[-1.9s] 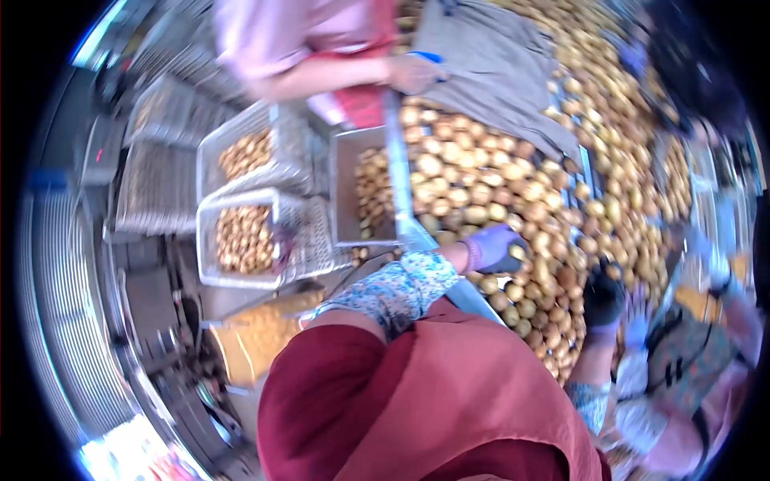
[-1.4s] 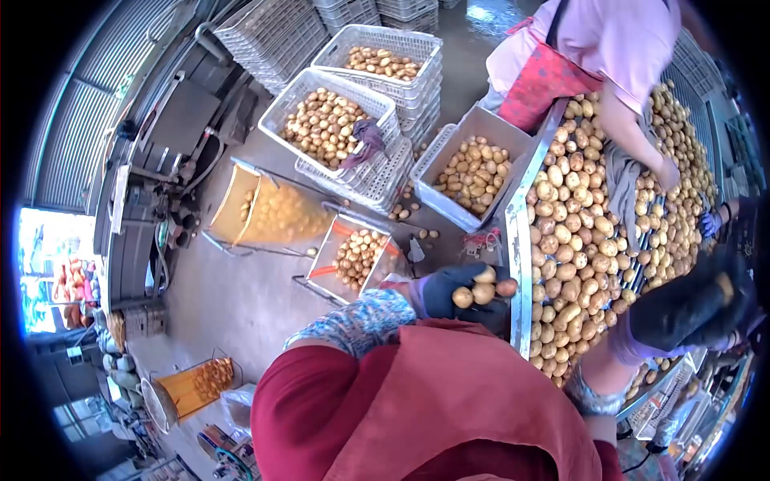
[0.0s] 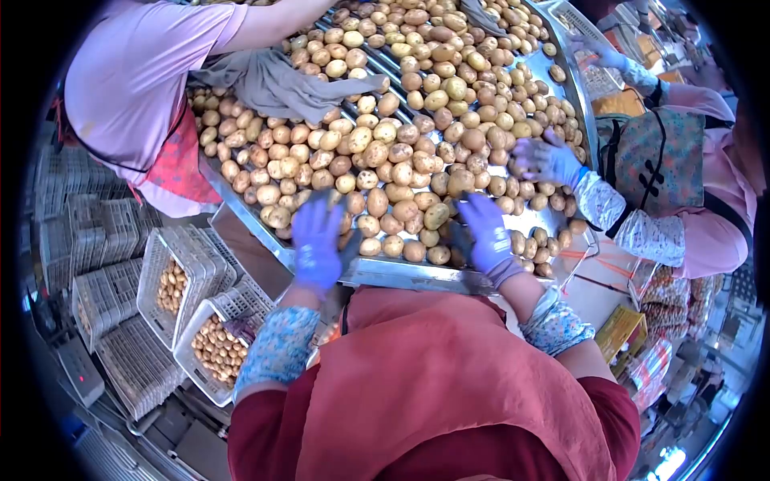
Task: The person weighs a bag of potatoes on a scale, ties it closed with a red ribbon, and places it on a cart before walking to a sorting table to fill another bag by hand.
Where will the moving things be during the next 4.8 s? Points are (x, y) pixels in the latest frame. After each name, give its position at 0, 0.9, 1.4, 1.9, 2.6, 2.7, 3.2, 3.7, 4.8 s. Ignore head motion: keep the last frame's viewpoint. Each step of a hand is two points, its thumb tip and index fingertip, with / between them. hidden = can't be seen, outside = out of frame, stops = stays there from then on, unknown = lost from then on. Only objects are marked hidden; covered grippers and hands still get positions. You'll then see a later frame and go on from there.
handful of small potatoes: hidden hidden hidden hidden hidden hidden hidden (226, 164) (277, 131)
left hand: (355, 234)/(341, 202) (399, 227)/(399, 208) (331, 252)/(335, 242) (317, 210)/(305, 195) (293, 191)/(284, 180) (274, 188)/(262, 179) (239, 198)/(236, 180) (234, 165)/(224, 163) (256, 130)/(284, 108)
right hand: (454, 230)/(456, 208) (486, 201)/(483, 183) (441, 175)/(435, 157) (419, 231)/(407, 211) (450, 199)/(444, 177) (435, 184)/(432, 160) (406, 186)/(396, 166) (403, 136)/(401, 113) (403, 163)/(394, 139)

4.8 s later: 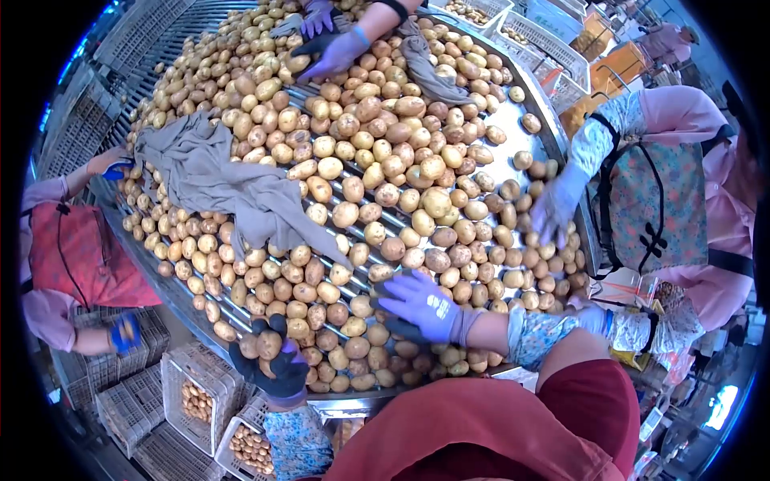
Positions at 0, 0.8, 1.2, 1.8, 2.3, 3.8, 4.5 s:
handful of small potatoes: (263, 349) (292, 386) outside hidden hidden hidden hidden
left hand: (242, 350)/(259, 323) (310, 390)/(300, 357) outside (348, 468)/(339, 464) (338, 374)/(331, 353) (271, 366)/(262, 349) (332, 360)/(323, 337)
right hand: (394, 324)/(380, 302) (410, 324)/(406, 302) (407, 325)/(402, 303) (443, 339)/(432, 324) (452, 349)/(445, 330) (421, 360)/(410, 343) (373, 340)/(358, 323)

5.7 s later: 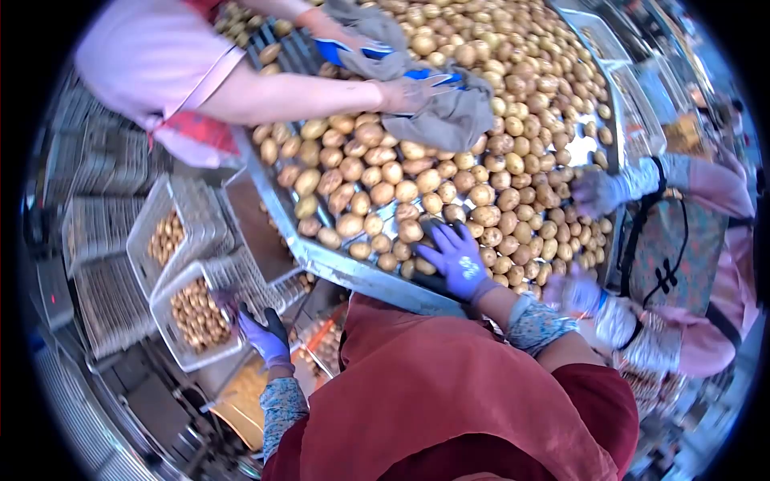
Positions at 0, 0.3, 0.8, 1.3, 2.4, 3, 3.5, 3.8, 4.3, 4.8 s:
oval yellow potato: hidden hidden hidden hidden (292, 316) (265, 379) hidden hidden hidden hidden
left hand: (266, 310)/(242, 304) (331, 210)/(324, 180) (375, 216)/(375, 185) (396, 161)/(397, 136) (278, 302)/(297, 284) (246, 378)/(261, 368) (216, 346)/(208, 351) (238, 297)/(241, 286) (401, 262)/(406, 220) (417, 222)/(428, 199)
right hand: (428, 270)/(423, 245) (484, 226)/(492, 198) (483, 92)/(495, 76) (451, 103)/(454, 98) (332, 330)/(306, 305) (388, 337)/(376, 323) (399, 335)/(387, 318) (412, 290)/(401, 273) (460, 290)/(457, 270) (475, 199)/(475, 176)

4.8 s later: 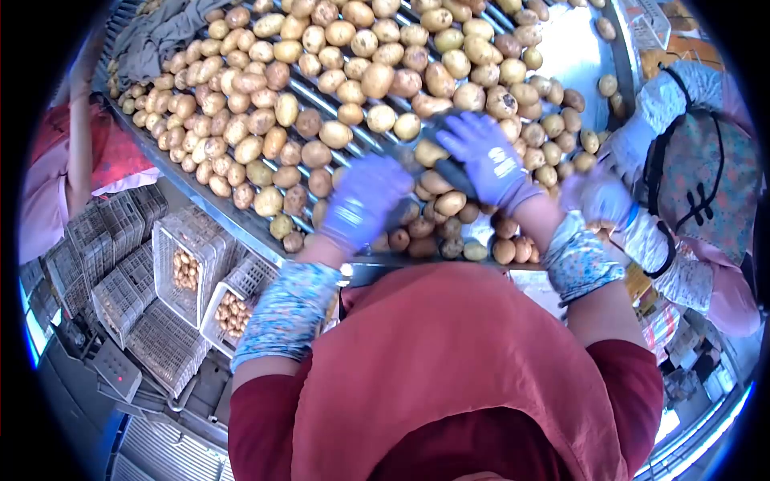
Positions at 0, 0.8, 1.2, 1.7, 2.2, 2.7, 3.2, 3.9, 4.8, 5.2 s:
blemished brown potato: hidden hidden (341, 226) (257, 259) (211, 279) hidden hidden hidden hidden hidden
left hand: (392, 202)/(396, 171) (327, 220)/(318, 190) (322, 184)/(301, 157) (399, 242)/(385, 207) (203, 285)/(202, 269) (338, 141)/(328, 124) (257, 51)/(241, 33) (391, 181)/(392, 146) (340, 165)/(326, 138) (368, 196)/(361, 160)
right hand: (450, 159)/(442, 131) (470, 232)/(468, 203) (476, 244)/(468, 221) (418, 123)/(412, 102) (372, 268)/(348, 245) (393, 165)/(382, 121) (413, 159)/(401, 129) (371, 83)/(371, 49) (491, 51)/(501, 36) outside

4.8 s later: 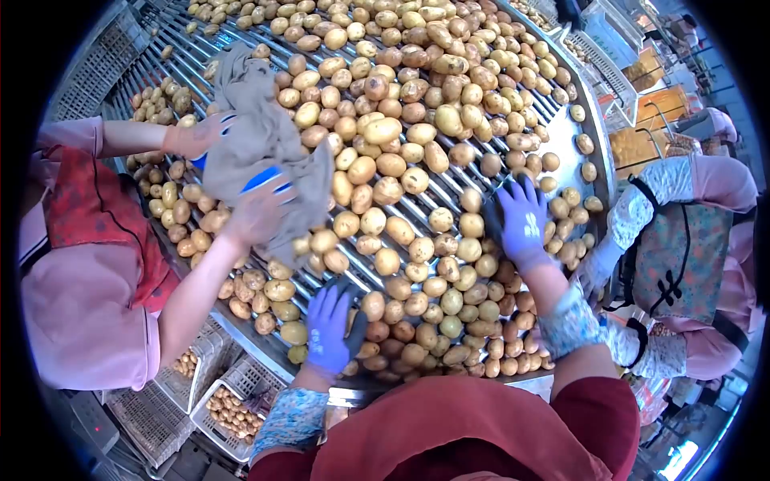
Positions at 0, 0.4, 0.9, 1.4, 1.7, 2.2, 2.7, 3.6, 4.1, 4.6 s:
blemished yellow potato: hidden hidden (396, 295) (300, 307) (289, 370) hidden hidden hidden hidden hidden
left hand: (365, 316)/(353, 292) (386, 338)/(380, 308) (375, 297)/(376, 267) (260, 297)/(291, 270) (306, 390)/(265, 333) (341, 465)/(335, 463) (285, 420)/(260, 415) (332, 329)/(320, 301) (353, 369)/(345, 345) (336, 448)/(309, 435)
right hand: (491, 206)/(500, 189) (443, 128)/(436, 119) (423, 276)/(424, 250) (459, 260)/(456, 244) (408, 341)/(401, 316) (390, 372)/(379, 353) (456, 338)/(459, 314) (333, 256)/(330, 231) (387, 300)/(392, 292) (355, 439)/(335, 430)

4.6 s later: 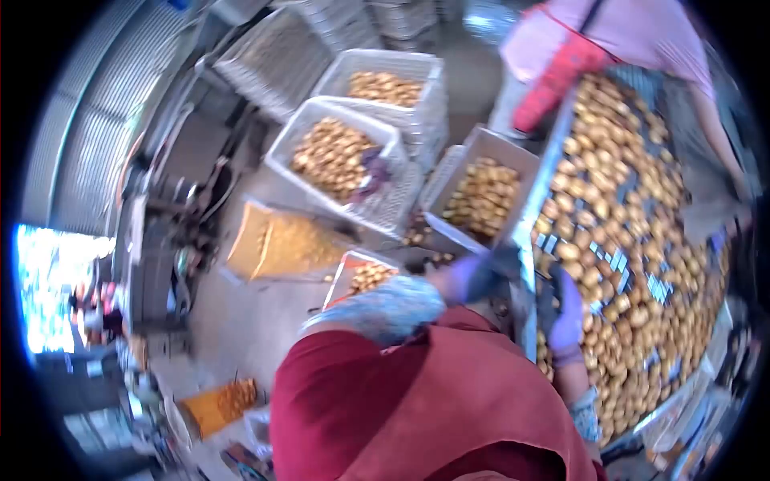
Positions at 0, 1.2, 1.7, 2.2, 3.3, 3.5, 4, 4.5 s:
handful of small potatoes: hidden hidden (589, 226) hidden (445, 300) (388, 317) hidden hidden
left hand: (515, 274)/(527, 243) (577, 279)/(586, 267) (598, 220)/(595, 229) (581, 165)/(580, 158) (448, 306)/(458, 291) (385, 309)/(397, 304) (341, 306)/(343, 308) (407, 224)/(403, 216)
right hand: (547, 290)/(556, 269) (636, 267)/(642, 258) (620, 197)/(626, 188) (626, 275)/(631, 258) (586, 255)/(593, 245) (587, 268)/(587, 252) (500, 264)/(514, 236) (573, 328)/(579, 310)

